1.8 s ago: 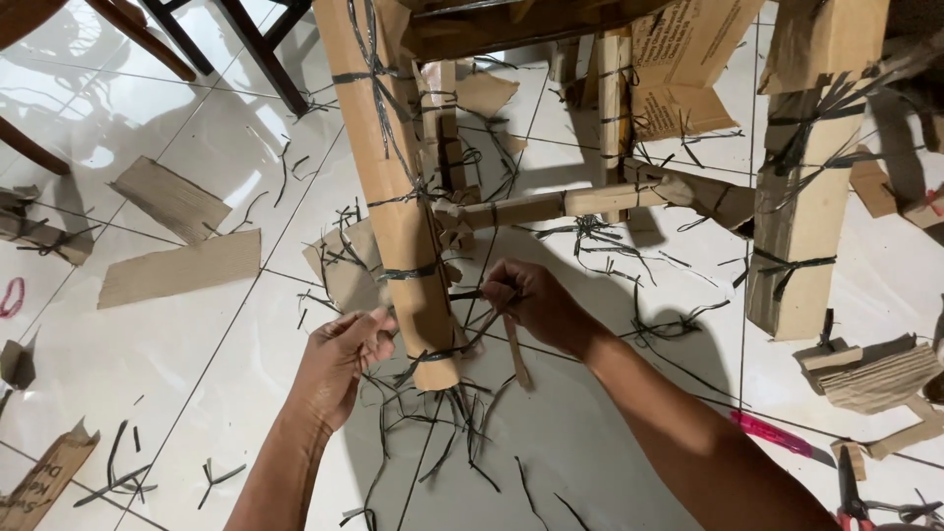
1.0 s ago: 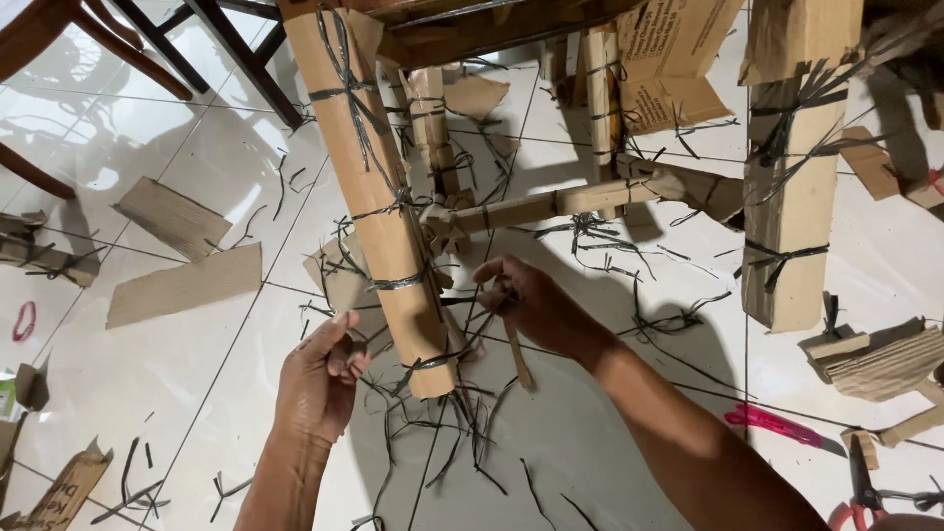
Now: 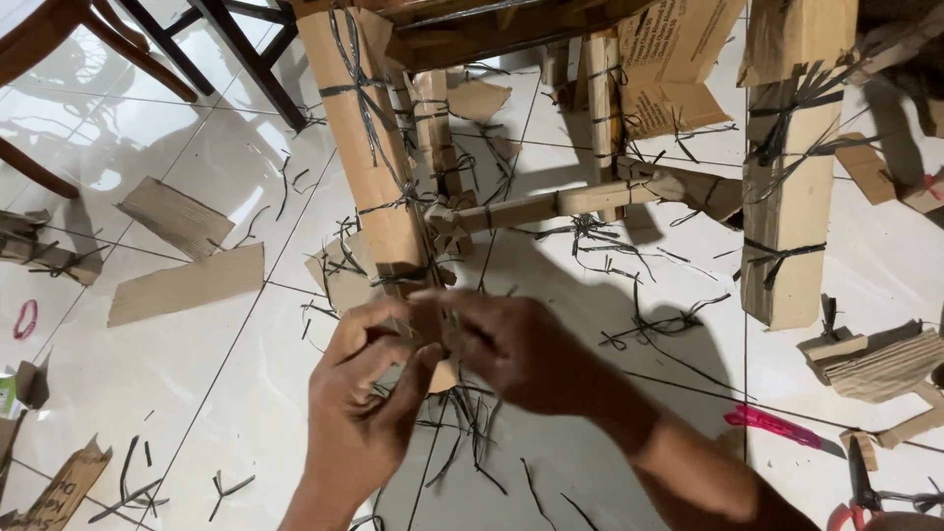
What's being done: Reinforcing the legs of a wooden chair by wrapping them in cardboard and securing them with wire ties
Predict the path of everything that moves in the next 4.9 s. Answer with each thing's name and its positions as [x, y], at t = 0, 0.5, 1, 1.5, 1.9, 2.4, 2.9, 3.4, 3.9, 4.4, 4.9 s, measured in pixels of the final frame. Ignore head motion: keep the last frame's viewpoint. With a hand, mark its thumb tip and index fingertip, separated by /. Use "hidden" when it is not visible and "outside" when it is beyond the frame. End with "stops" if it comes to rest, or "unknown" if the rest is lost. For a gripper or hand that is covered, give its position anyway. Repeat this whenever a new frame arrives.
black tie string: [431, 317] [439, 307] [442, 311] [433, 296] [417, 294] [421, 313] [414, 323] [400, 320] [420, 321] [424, 320] [426, 305]
left hand: [433, 359]/[428, 377] [427, 341]/[435, 296] [439, 325]/[445, 302] [436, 323]/[442, 333] [420, 321]/[430, 363] [415, 319]/[430, 349] [404, 319]/[414, 359] [375, 303]/[400, 327] [413, 367]/[411, 327] [413, 348]/[416, 327] [355, 324]/[368, 353]
right hand: [456, 339]/[424, 302] [450, 313]/[447, 336] [470, 342]/[463, 324] [471, 299]/[459, 246] [501, 294]/[489, 244] [454, 316]/[442, 300] [425, 336]/[430, 331] [436, 342]/[419, 325] [436, 333]/[441, 346] [438, 322]/[442, 326] [493, 284]/[488, 298]

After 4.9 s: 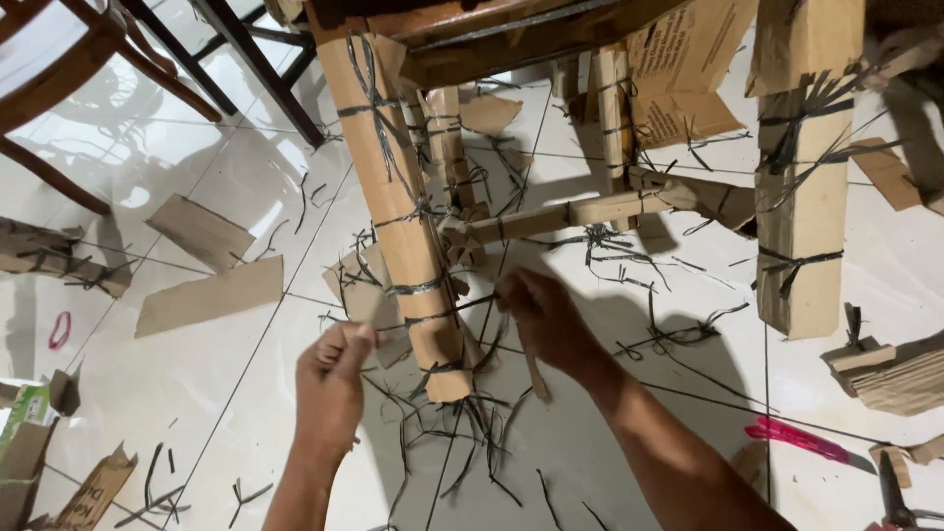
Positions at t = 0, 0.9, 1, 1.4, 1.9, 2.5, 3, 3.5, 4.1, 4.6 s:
black tie string: [440, 314] [441, 332] [438, 334] [448, 325] [438, 308] [426, 308] [424, 315] [416, 312] [418, 317] [409, 317]
left hand: [369, 333]/[382, 361] [372, 300]/[387, 329] [370, 319]/[381, 342] [447, 342]/[454, 330] [443, 343]/[447, 347] [431, 340]/[433, 352] [419, 332]/[423, 344] [426, 334]/[434, 341] [422, 331]/[411, 321] [412, 343]/[393, 310]
right hand: [505, 294]/[500, 307] [496, 274]/[494, 300] [503, 277]/[499, 297] [473, 326]/[490, 346] [483, 309]/[463, 273] [473, 318]/[464, 301] [467, 327]/[463, 330] [451, 342]/[438, 301] [443, 344]/[441, 314] [433, 351]/[423, 330]

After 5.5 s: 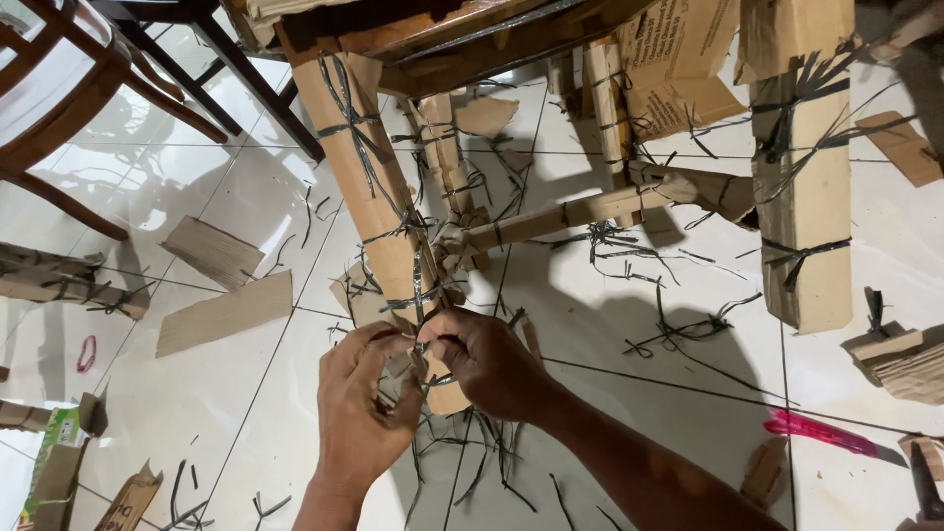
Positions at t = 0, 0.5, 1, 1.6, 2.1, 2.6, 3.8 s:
cardboard-wrapped wooden chair: [559, 217] [559, 217] [559, 217] [559, 217] [559, 217] [576, 222] [529, 211]
left hand: [415, 384]/[412, 345] [408, 360]/[405, 355] [386, 358]/[395, 368] [361, 333]/[370, 347] [342, 344]/[352, 342] [453, 374]/[442, 364] [439, 351]/[399, 322]
right hand: [439, 349]/[425, 347] [443, 351]/[426, 347] [470, 331]/[478, 345] [476, 296]/[487, 310] [500, 281]/[488, 293] [510, 284]/[500, 275] [778, 152]/[782, 149]

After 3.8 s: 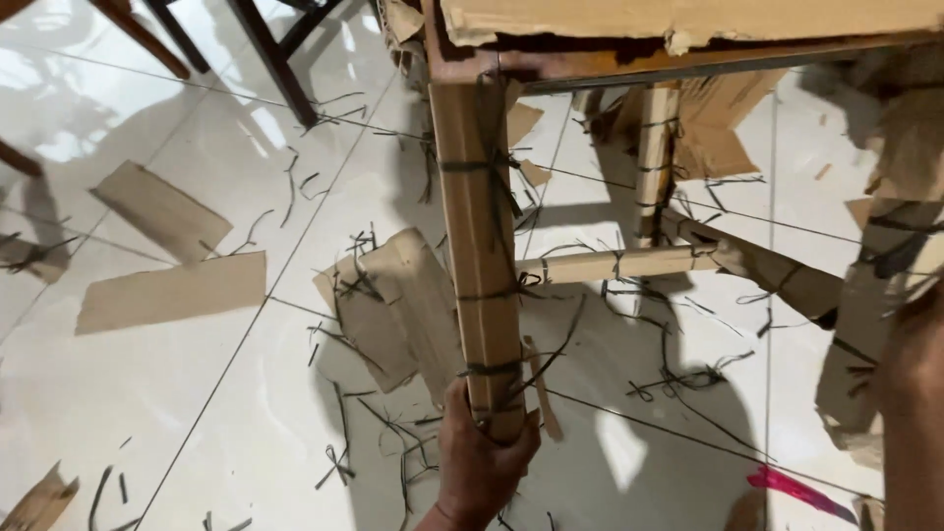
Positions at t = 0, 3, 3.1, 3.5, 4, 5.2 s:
cardboard-wrapped wooden chair: [612, 265] [595, 276] stops
black tie string: hidden outside outside outside [519, 520] [506, 441]
left hand: [529, 419]/[482, 380] outside outside outside [450, 465]/[462, 466] [349, 413]/[366, 418]

